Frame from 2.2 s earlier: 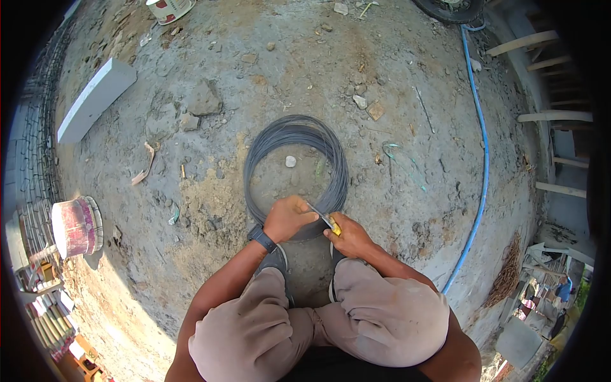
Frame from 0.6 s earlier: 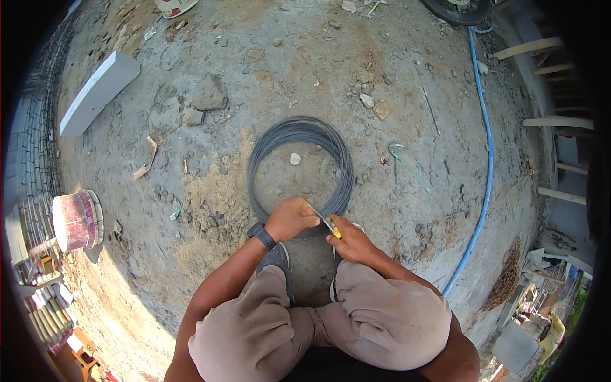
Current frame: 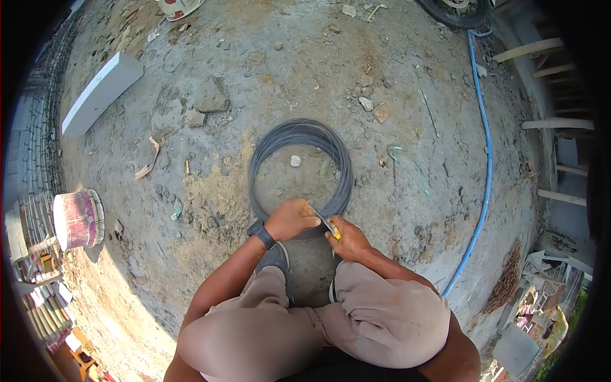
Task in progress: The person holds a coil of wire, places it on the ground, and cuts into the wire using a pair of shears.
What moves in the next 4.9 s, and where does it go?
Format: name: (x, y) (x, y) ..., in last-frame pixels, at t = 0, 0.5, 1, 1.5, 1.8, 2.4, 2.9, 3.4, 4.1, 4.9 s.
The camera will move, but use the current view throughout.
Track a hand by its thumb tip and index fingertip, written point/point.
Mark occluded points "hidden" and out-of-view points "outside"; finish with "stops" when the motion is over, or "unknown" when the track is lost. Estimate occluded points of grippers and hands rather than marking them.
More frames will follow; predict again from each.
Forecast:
left hand: (317, 222)/(311, 218) (317, 219)/(313, 218) (320, 219)/(313, 217) (321, 220)/(313, 217) (321, 210)/(316, 211) (323, 215)/(316, 215) (323, 216)/(315, 218) stops

